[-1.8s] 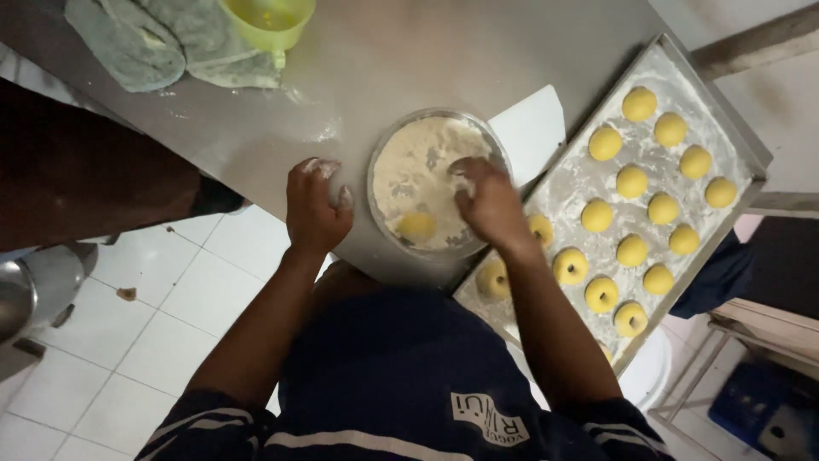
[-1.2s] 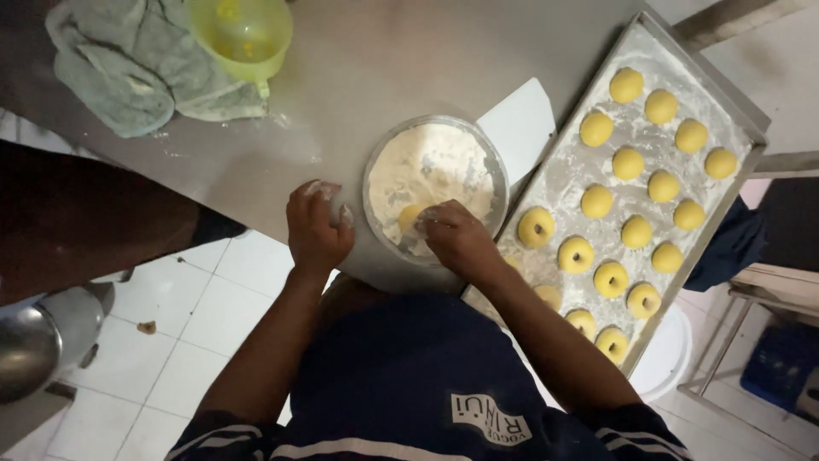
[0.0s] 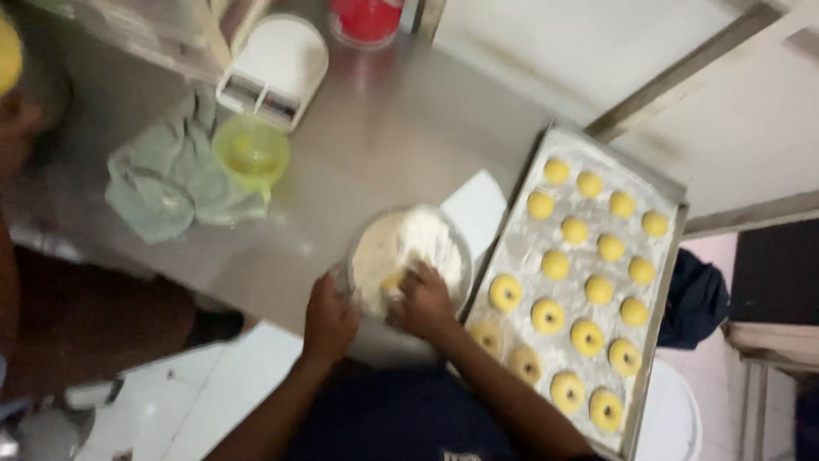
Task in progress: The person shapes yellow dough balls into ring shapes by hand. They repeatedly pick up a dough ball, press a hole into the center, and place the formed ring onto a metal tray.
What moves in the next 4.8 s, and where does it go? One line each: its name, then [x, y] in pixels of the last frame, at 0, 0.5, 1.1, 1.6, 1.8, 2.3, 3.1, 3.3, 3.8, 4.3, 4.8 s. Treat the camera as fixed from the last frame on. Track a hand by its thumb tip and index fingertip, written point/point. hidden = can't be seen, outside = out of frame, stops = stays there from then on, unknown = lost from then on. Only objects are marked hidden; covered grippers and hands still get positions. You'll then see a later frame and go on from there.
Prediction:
yellow dough ball shaped into a ring: [395, 283] [475, 268] [456, 265] [459, 287] [464, 287] [469, 288] [486, 288] [473, 280] [471, 297] [466, 297] [478, 306]
left hand: [353, 289]/[343, 269] [480, 309]/[454, 251] [458, 279]/[469, 244] [459, 316]/[466, 279] [461, 306]/[463, 285] [464, 297]/[452, 282] [491, 328]/[474, 289] [473, 296]/[465, 277] [460, 284]/[470, 265] [433, 300]/[468, 315] [439, 309]/[470, 323]
right hand: [394, 295]/[401, 285] [491, 301]/[467, 278] [473, 305]/[479, 276] [484, 307]/[501, 263] [471, 318]/[500, 276] [466, 318]/[479, 287] [491, 309]/[488, 286] [479, 311]/[482, 283] [466, 322]/[466, 298] [480, 331]/[475, 298] [490, 340]/[473, 316]

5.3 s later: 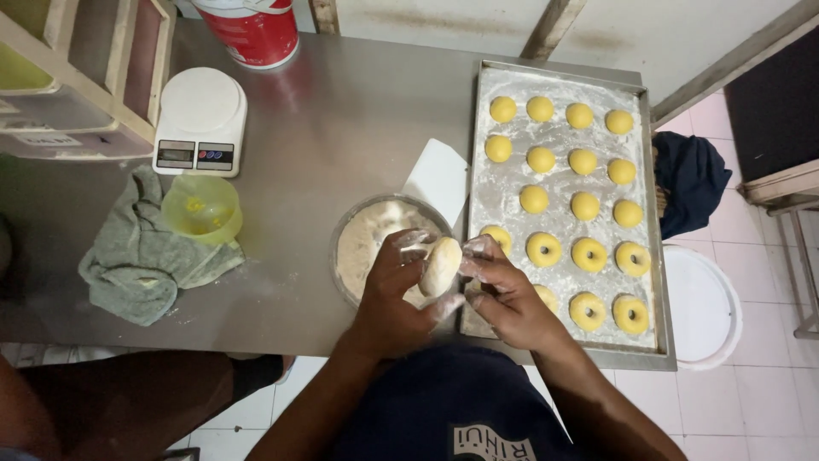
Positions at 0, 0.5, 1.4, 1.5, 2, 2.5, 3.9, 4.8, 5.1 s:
yellow dough ball shaped into a ring: [440, 266] [443, 274] [450, 289] [449, 289] [437, 301] [439, 293] [454, 273] [449, 293] [445, 291]
left hand: [462, 296]/[440, 270] [427, 285]/[447, 260] [438, 301]/[431, 289] [433, 303]/[429, 281] [418, 298]/[414, 295] [425, 297]/[418, 284] [431, 284]/[426, 259] [427, 285]/[423, 264] [427, 289]/[426, 282]
right hand: [468, 291]/[452, 262] [435, 305]/[449, 240] [445, 288]/[458, 264] [447, 294]/[454, 263] [434, 308]/[437, 277] [444, 302]/[442, 276] [486, 257]/[457, 228] [446, 305]/[449, 276] [443, 303]/[451, 272]

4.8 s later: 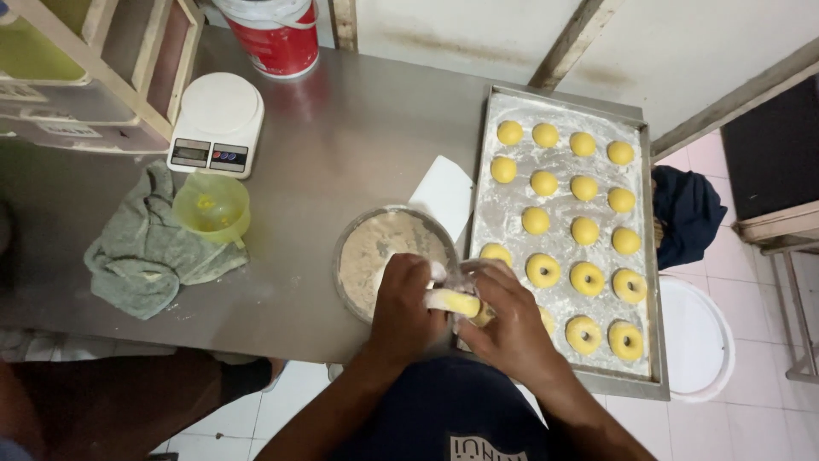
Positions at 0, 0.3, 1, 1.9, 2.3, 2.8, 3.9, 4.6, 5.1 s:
left hand: [431, 295]/[429, 274] [431, 299]/[431, 291] [434, 302]/[431, 293] [421, 304]/[419, 307] [421, 303]/[432, 292] [436, 322]/[441, 303] [428, 313]/[431, 300] [428, 308]/[433, 294] [424, 311]/[421, 297]
right hand: [451, 315]/[455, 286] [447, 313]/[457, 283] [447, 314]/[462, 296] [444, 318]/[457, 302] [445, 313]/[458, 304] [448, 320]/[459, 296] [451, 312]/[462, 292] [440, 319]/[448, 290] [446, 312]/[452, 297]

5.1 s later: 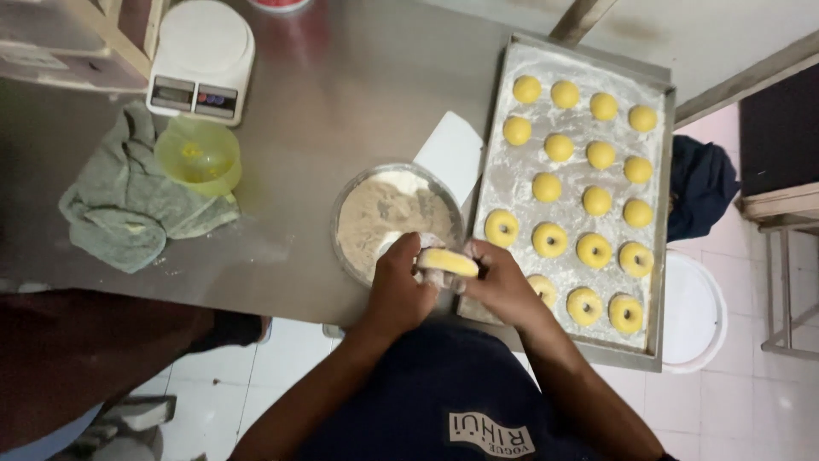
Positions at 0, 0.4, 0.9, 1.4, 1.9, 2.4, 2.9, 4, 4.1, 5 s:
yellow dough ball shaped into a ring: [448, 262] [408, 249] [397, 244] [394, 259] [406, 243] [456, 242] [512, 188] [512, 179] stops
left hand: [428, 277]/[424, 262] [403, 266]/[396, 250] [374, 249]/[369, 215] [391, 287]/[404, 237] [402, 247]/[394, 221] [443, 229]/[450, 226] [529, 164]/[518, 156] [522, 172]/[501, 161] [522, 187]/[505, 169] [325, 229]/[316, 213]
right hand: [450, 279]/[457, 264] [417, 257]/[420, 236] [405, 250]/[413, 226] [400, 266]/[395, 236] [414, 257]/[412, 236] [473, 237]/[474, 220] [528, 196]/[525, 185] [520, 209]/[520, 193] [519, 210]/[517, 196] [525, 212]/[539, 190]

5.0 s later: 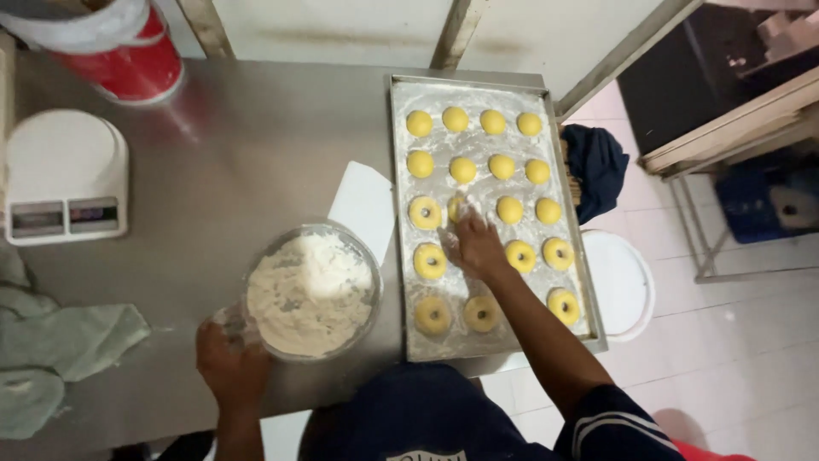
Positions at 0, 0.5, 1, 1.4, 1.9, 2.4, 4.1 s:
yellow dough ball shaped into a ring: [459, 209] [461, 213] [460, 210] [458, 208] [456, 211] [431, 245] [364, 298]
left hand: [247, 324]/[233, 309] [249, 315]/[231, 300] [250, 317]/[236, 300] [255, 310]/[239, 297] [250, 310]/[230, 293] [389, 312]/[346, 260] [310, 302]/[337, 248]
right hand: [447, 243]/[455, 218] [474, 232]/[475, 205] [464, 231]/[466, 209] [450, 226]/[459, 223] [451, 223]/[459, 222] [444, 280]/[417, 249] [411, 313]/[383, 306]

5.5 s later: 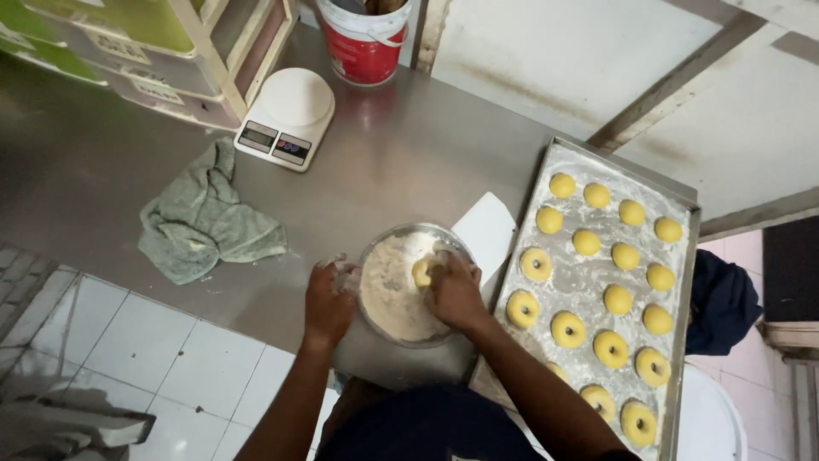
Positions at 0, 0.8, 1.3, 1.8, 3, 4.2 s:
yellow dough ball shaped into a ring: [426, 271] [444, 285] [433, 290] [440, 289] [473, 316] [466, 319]
left hand: [356, 273]/[358, 269] [422, 271]/[446, 260] [400, 264]/[427, 251] [426, 303]/[432, 281] [460, 327]/[470, 304] [453, 327]/[453, 311]
right hand: [430, 286]/[432, 274] [464, 316]/[458, 291] [465, 315]/[446, 296] [461, 312]/[465, 279] [478, 329]/[491, 305] [477, 324]/[480, 300]

